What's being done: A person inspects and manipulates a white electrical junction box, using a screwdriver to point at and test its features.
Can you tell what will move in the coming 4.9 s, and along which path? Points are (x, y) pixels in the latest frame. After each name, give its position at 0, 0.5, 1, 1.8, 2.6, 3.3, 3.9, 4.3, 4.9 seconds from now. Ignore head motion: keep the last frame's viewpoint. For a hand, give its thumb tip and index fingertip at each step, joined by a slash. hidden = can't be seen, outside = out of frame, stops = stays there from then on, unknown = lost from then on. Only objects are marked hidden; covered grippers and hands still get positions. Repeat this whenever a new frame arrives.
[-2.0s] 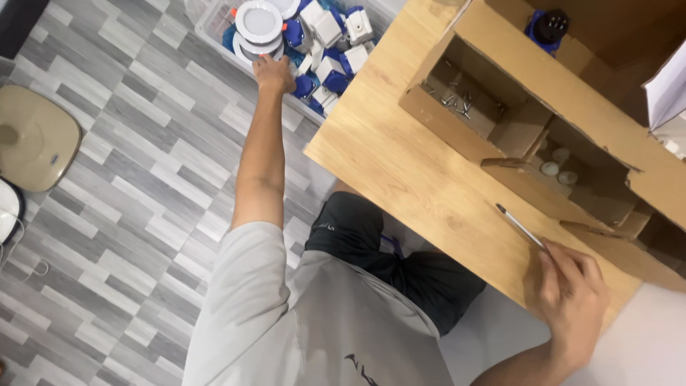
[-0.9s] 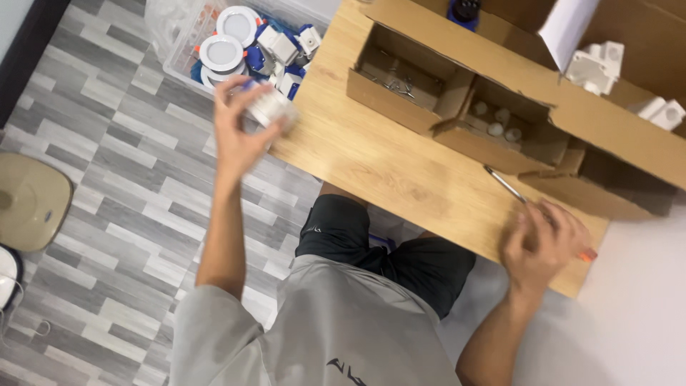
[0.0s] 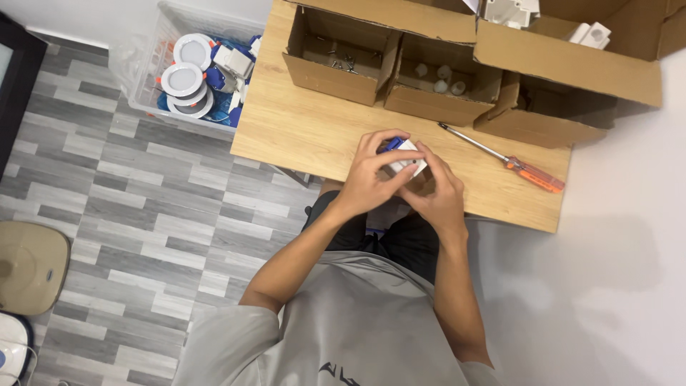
white junction box with blue socket cover: (405, 157) (407, 167) (406, 168) (408, 171) (402, 164) (400, 162) (401, 178) (391, 158) (370, 165)
orange-handled screwdriver: (502, 158) (502, 158) (502, 158) (502, 158) (502, 158) (502, 158) (502, 158) (499, 157) (495, 192)
small white threaded plastic fitting: (413, 165) (415, 164) (413, 167) (419, 169) (410, 143) (426, 89) hidden hidden hidden
left hand: (416, 168)/(422, 155) (428, 173)/(431, 158) (425, 175)/(430, 162) (426, 174)/(427, 166) (417, 149)/(418, 143) (431, 74)/(435, 75) (409, 191)/(425, 187) (380, 176)/(398, 166) (364, 188)/(377, 149)
right hand: (392, 182)/(419, 146) (393, 182)/(420, 150) (392, 182)/(420, 149) (392, 182)/(422, 148) (390, 183)/(417, 148) (390, 185)/(418, 150) (419, 196)/(448, 161) (516, 180)/(536, 164) (527, 211)/(536, 213)

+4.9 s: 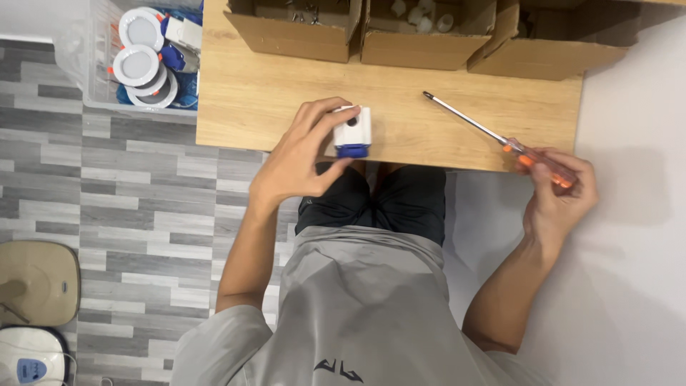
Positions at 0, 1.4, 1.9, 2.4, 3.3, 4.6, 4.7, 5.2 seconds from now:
white junction box with blue socket cover: (352, 132) (382, 130) stops
orange-handled screwdriver: (498, 139) (469, 183) stops
left hand: (349, 159)/(357, 111) (399, 155)/(371, 127) (399, 155)/(372, 131) (400, 154)/(373, 128) (396, 152)/(372, 128) (396, 151)/(375, 132) (395, 151)/(375, 132) (399, 151)/(375, 126)
right hand: (538, 158)/(548, 158) (521, 191)/(502, 203) (505, 203)/(515, 192) (503, 198)/(500, 191) (504, 199)/(510, 193) (495, 201)/(507, 193) (493, 203)/(507, 198) (513, 195)/(508, 191)

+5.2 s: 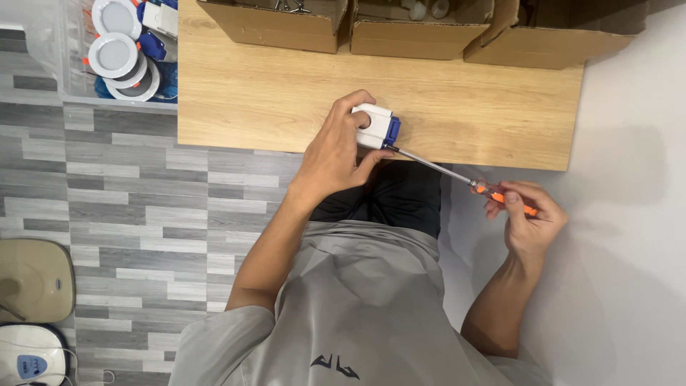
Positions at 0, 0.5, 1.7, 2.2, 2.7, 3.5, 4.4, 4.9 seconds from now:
orange-handled screwdriver: (466, 180) (467, 181) (469, 177) (469, 178) (467, 180) (479, 180) (497, 179) (502, 169)
small metal screw: (387, 147) (387, 147) (387, 147) (388, 147) (388, 147) (401, 147) hidden hidden
left hand: (392, 149)/(366, 124) (393, 149)/(367, 123) (392, 149)/(366, 124) (391, 148)/(365, 124) (390, 148)/(365, 124) (402, 144)/(402, 139) outside/(319, 7) (405, 147)/(392, 106)
right hand: (509, 190)/(505, 186) (526, 186)/(503, 182) (501, 197)/(513, 190) (503, 199)/(512, 194) (504, 195)/(505, 191) (513, 207)/(524, 206) (526, 212)/(543, 208) (557, 196)/(556, 190)

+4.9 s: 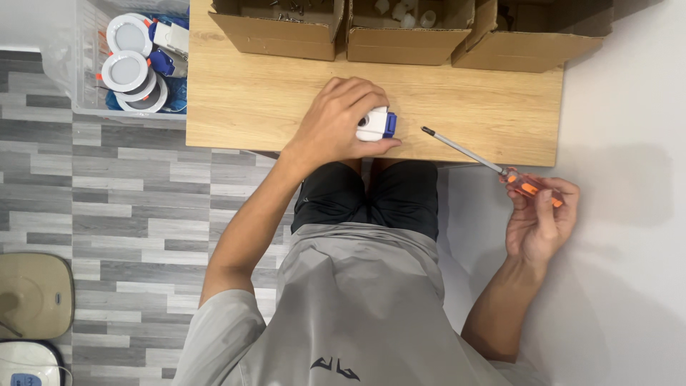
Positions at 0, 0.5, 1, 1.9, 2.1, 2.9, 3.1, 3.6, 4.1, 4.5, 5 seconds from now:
white junction box with blue socket cover: (374, 124) (376, 138) (376, 141) stops
orange-handled screwdriver: (493, 166) (476, 174) (468, 175) (463, 180) (463, 180) (462, 181) (462, 183) (468, 178) (473, 175) stops
left hand: (400, 144)/(387, 106) (392, 158)/(390, 133) (391, 153)/(387, 140) (398, 157)/(395, 129) stops
right hand: (546, 189)/(545, 185) (530, 191)/(532, 187) (520, 188)/(521, 184) (499, 201)/(508, 190) (497, 198)/(507, 183) (507, 187)/(496, 187) (505, 185)/(494, 189) (512, 176)/(498, 189) (506, 191)/(514, 187) (514, 177)/(500, 189) (503, 192)/(512, 179)

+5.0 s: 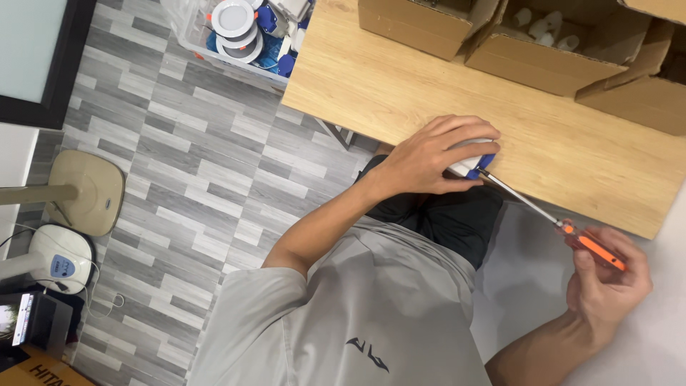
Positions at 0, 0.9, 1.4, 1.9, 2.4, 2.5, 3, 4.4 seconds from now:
left hand: (484, 180)/(497, 149) (483, 183)/(495, 151) (475, 170)/(495, 151) stops
right hand: (584, 248)/(599, 237) (602, 238)/(578, 240) (584, 251)/(596, 241) (585, 249)/(594, 245) (596, 242)/(589, 237) (590, 245)/(594, 241) (602, 238)/(585, 240) (599, 237)/(584, 238)

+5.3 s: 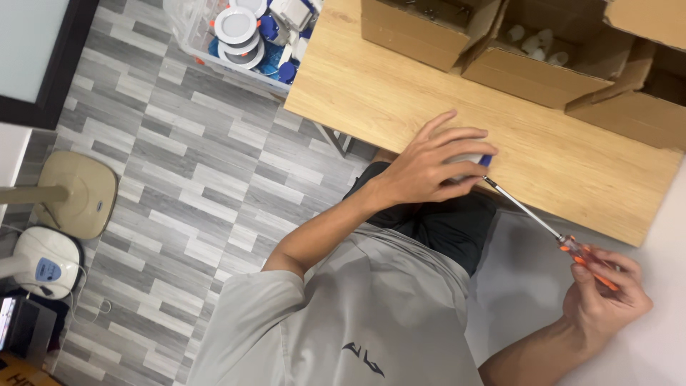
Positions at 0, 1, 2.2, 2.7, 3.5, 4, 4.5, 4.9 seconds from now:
orange-handled screwdriver: (553, 233) (562, 242) (556, 233) (554, 232) (543, 234) stops
left hand: (482, 178)/(485, 173) (469, 56)/(459, 53) (485, 185)/(490, 166) (484, 184)/(491, 170) (484, 181)/(496, 171) stops
right hand: (576, 264)/(592, 266) (587, 273)/(601, 277) (616, 269)/(617, 265) (614, 262)/(613, 258) (566, 266)/(591, 270) (573, 260)/(578, 255) (587, 253)/(572, 250) (565, 263)/(583, 260)

